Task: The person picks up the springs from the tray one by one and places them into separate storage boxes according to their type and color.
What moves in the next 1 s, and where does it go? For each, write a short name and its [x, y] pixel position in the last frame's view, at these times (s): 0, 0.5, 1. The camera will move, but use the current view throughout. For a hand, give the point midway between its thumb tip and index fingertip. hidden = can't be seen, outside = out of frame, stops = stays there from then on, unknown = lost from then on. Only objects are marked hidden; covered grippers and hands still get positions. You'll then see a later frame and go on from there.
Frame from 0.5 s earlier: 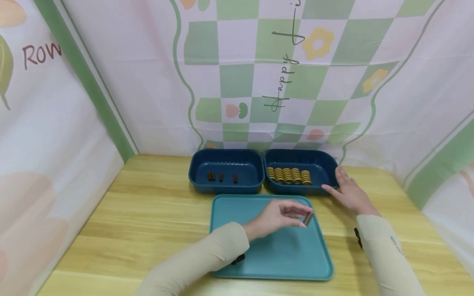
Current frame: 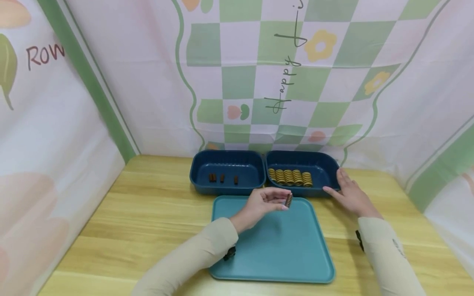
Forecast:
small brown spring: [288, 201] [261, 179] [228, 174]
left hand: [298, 200] [272, 180] [238, 177]

